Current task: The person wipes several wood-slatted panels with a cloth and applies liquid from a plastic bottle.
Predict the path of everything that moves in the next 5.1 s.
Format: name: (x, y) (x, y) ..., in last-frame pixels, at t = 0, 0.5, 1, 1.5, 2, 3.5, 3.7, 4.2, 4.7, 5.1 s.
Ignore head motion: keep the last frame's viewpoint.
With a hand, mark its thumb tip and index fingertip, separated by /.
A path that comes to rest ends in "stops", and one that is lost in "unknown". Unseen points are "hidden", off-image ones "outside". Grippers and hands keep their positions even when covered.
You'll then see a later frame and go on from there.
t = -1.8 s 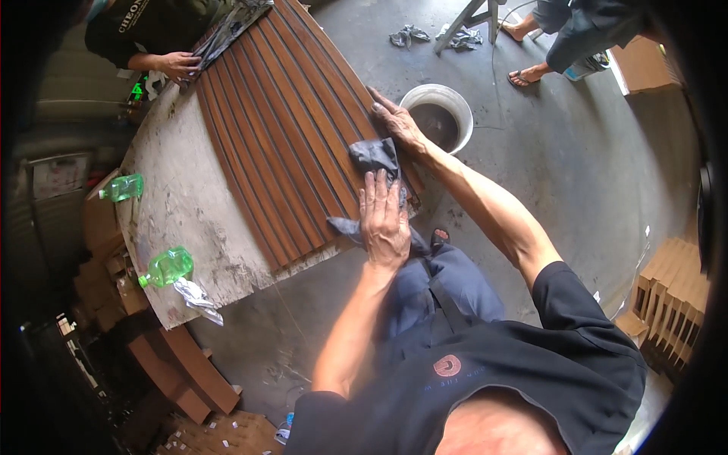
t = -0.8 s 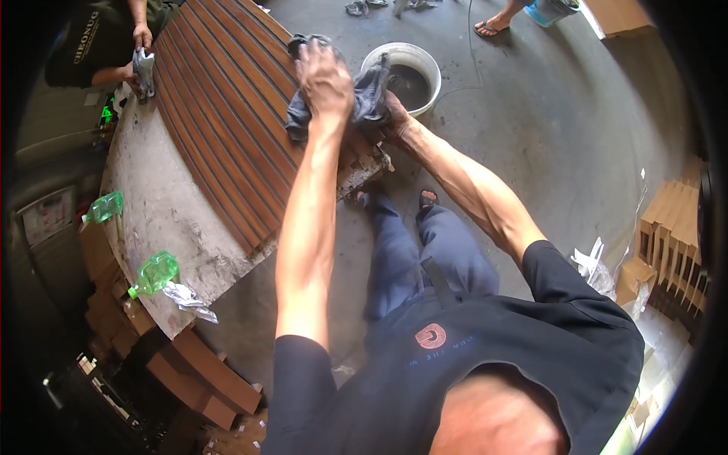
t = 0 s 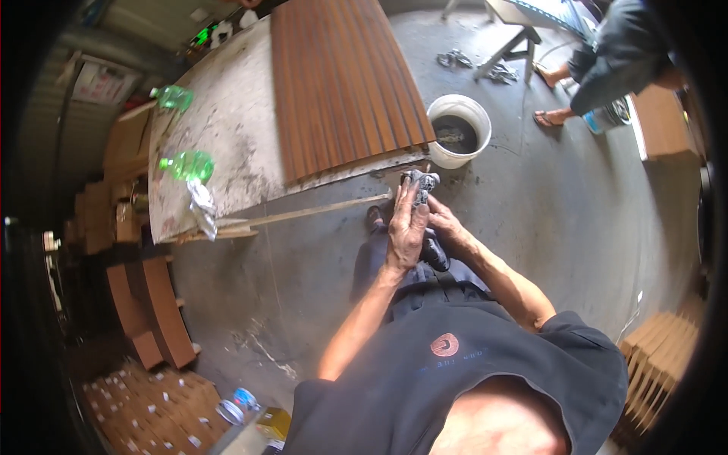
dark gray cloth: (423, 199) (319, 139) (293, 113) (286, 67) (289, 126) (290, 101) (288, 52) (278, 48) (326, 117) (322, 20)
left hand: (426, 206)/(415, 181) (311, 172)/(294, 158) (315, 169)/(294, 153) (314, 175)/(292, 154) (311, 178)/(286, 159) (295, 160)/(275, 148) (295, 162)/(277, 150) (293, 162)/(277, 151) (298, 153)/(288, 134) (294, 156)/(290, 137)
right hand: (420, 211)/(411, 189) (327, 167)/(315, 136) (297, 127)/(285, 118) (283, 68)/(277, 60) (295, 131)/(276, 124) (291, 106)/(279, 100) (284, 57)/(279, 51) (275, 60)/(267, 52) (329, 128)/(323, 110) (315, 21)/(317, 15)

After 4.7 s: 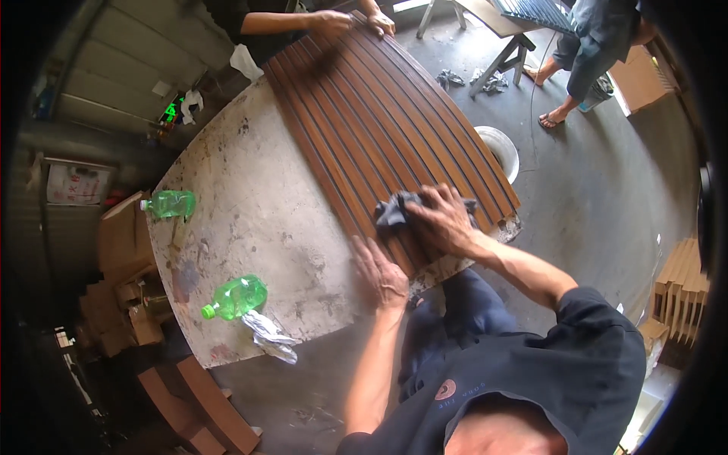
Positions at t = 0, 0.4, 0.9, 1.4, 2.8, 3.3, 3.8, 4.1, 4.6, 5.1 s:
dark gray cloth: (414, 212) (345, 77) (436, 204) (377, 80) (479, 170) (430, 200) (501, 208) (435, 247) (396, 271) (315, 267)
left hand: (386, 258)/(367, 238) (387, 264)/(373, 243) (384, 258)/(371, 237) (386, 260)/(374, 236) (380, 262)/(368, 240) (378, 261)/(371, 239) (380, 241)/(377, 217) (376, 243)/(373, 219) (355, 244)/(357, 224) (267, 342)/(257, 331)
right hand: (419, 223)/(409, 204) (339, 78)/(338, 68) (447, 226)/(441, 209) (369, 79)/(371, 72) (486, 184)/(485, 169) (429, 223)/(430, 208) (514, 208)/(527, 203) (429, 260)/(449, 251) (396, 291)/(401, 271) (309, 310)/(301, 291)

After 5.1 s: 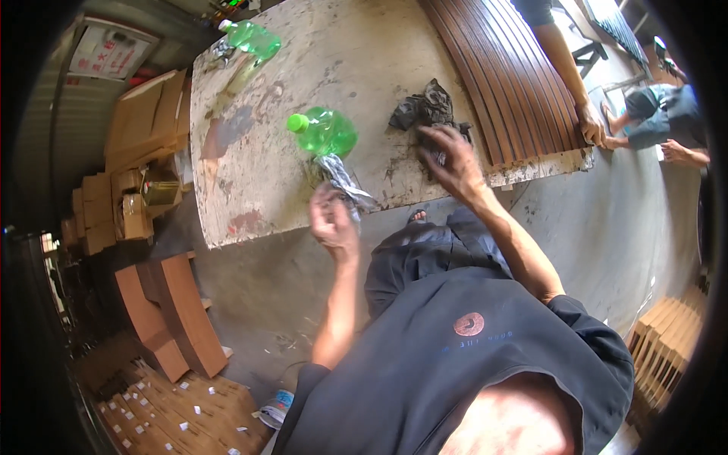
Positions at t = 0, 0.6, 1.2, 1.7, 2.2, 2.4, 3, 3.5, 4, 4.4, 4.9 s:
white cloth: (344, 185) (374, 205) (504, 234) (550, 206) (594, 150) (590, 135) (582, 115) (584, 113) (585, 115) (592, 159) (599, 191)
green plastic bottle: (325, 132) (315, 136) (320, 129) (417, 151) (508, 158) (500, 136) (430, 36) (466, 0) (472, 51) (538, 152) (572, 146)
left hand: (336, 197)/(323, 183) (322, 138)/(292, 127) (333, 128)/(318, 123) (416, 159)/(404, 140) (491, 169)/(477, 139) (483, 140)/(467, 127) (424, 29)/(405, 32) outside (455, 57)/(439, 46) (507, 155)/(494, 137) (540, 140)/(529, 122)
right hand: (423, 153)/(422, 128) (377, 210)/(369, 190) (520, 218)/(511, 206) (567, 199)/(556, 184) (602, 139)/(595, 132) (593, 120)/(591, 114) (576, 117)/(585, 109) (579, 119)/(586, 112) (581, 114)/(586, 107) (599, 155)/(594, 152) (602, 188)/(598, 184)

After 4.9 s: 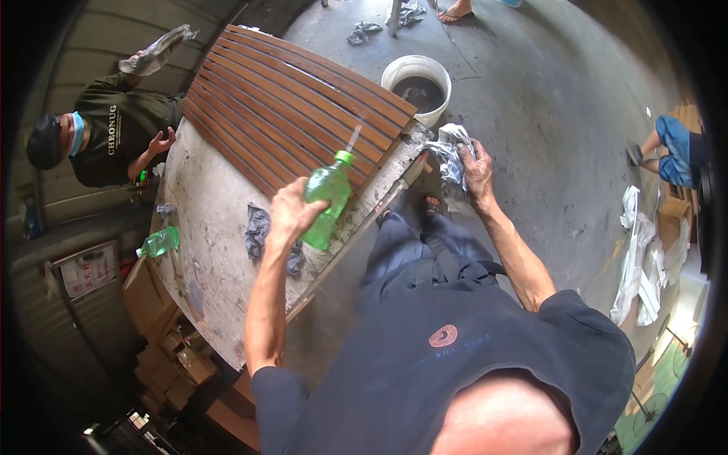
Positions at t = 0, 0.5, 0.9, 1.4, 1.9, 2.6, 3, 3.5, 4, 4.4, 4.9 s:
white cloth: (453, 157) (457, 166) (431, 180) (422, 195) (304, 162) (304, 191) (284, 161) (292, 177) (297, 165) (273, 152) (316, 131)
green plastic bottle: (325, 202) (274, 234) (272, 168) (236, 257) (229, 285) stops
left hand: (323, 200)/(313, 186) (276, 226)/(261, 227) (276, 158)/(264, 157) (248, 257)/(226, 247) (237, 282)/(227, 289) (310, 246)/(294, 241) (323, 222)/(302, 216) (315, 227)/(297, 221) (312, 223)/(294, 220) (305, 225)/(288, 225) (311, 224)/(294, 221)
right hand: (461, 144)/(460, 138) (465, 153)/(464, 147) (436, 172)/(435, 165) (438, 176)/(419, 174) (297, 177)/(278, 166) (308, 212)/(284, 204) (279, 175)/(265, 169) (303, 196)/(279, 189) (303, 189)/(281, 180) (266, 175)/(249, 166) (316, 151)/(297, 138)

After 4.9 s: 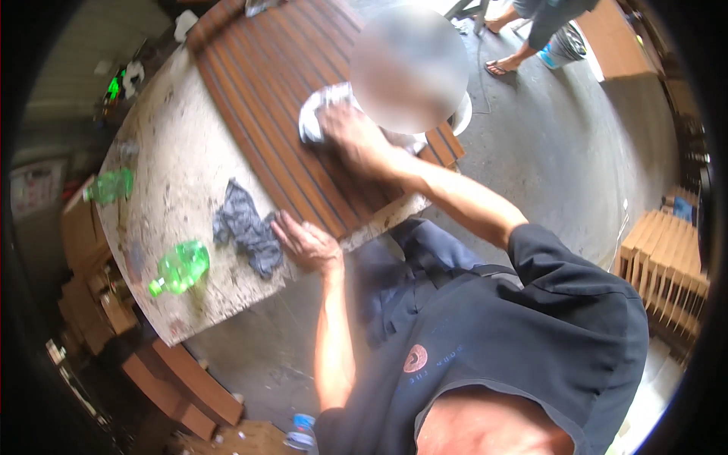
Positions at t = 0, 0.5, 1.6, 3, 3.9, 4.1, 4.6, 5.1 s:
white cloth: (347, 118) (387, 74) (344, 6) (230, 50) (221, 42) (258, 73) (346, 88) (422, 92)
left hand: (304, 221)/(284, 211) (307, 216)/(287, 204) (315, 209)/(292, 200) (316, 211)/(297, 200) (314, 219)/(297, 210) (307, 226)/(287, 219) (298, 230)/(284, 219) (288, 163)/(267, 145)
right hand: (337, 140)/(322, 117) (368, 85)/(362, 58) (320, 11)/outside (210, 67)/(201, 56) (199, 61)/(192, 52) (233, 115)/(227, 111) (345, 92)/(318, 87) (417, 94)/(407, 70)

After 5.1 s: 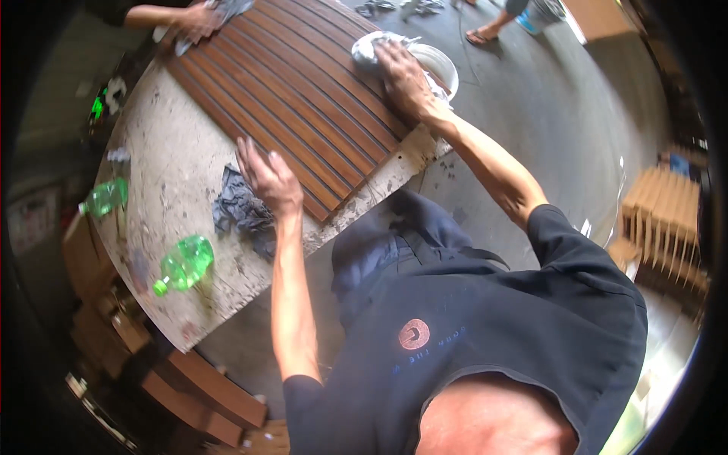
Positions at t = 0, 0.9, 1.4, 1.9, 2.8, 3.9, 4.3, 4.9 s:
white cloth: (396, 61) (369, 99) (388, 96) (374, 106) (361, 76) (394, 120) (340, 85) (340, 137)
left hand: (272, 150)/(250, 136) (281, 136)/(268, 118) (271, 116)/(258, 101) (250, 93)/(240, 78) (242, 140)/(232, 124) (262, 147)/(251, 128) (266, 138)/(254, 119) (261, 139)/(253, 120)
right hand: (391, 64)/(377, 42) (355, 119)/(350, 92) (371, 99)/(365, 79) (349, 102)/(342, 81) (353, 86)/(341, 62) (386, 132)/(365, 111) (332, 104)/(312, 85) (335, 156)/(313, 135)

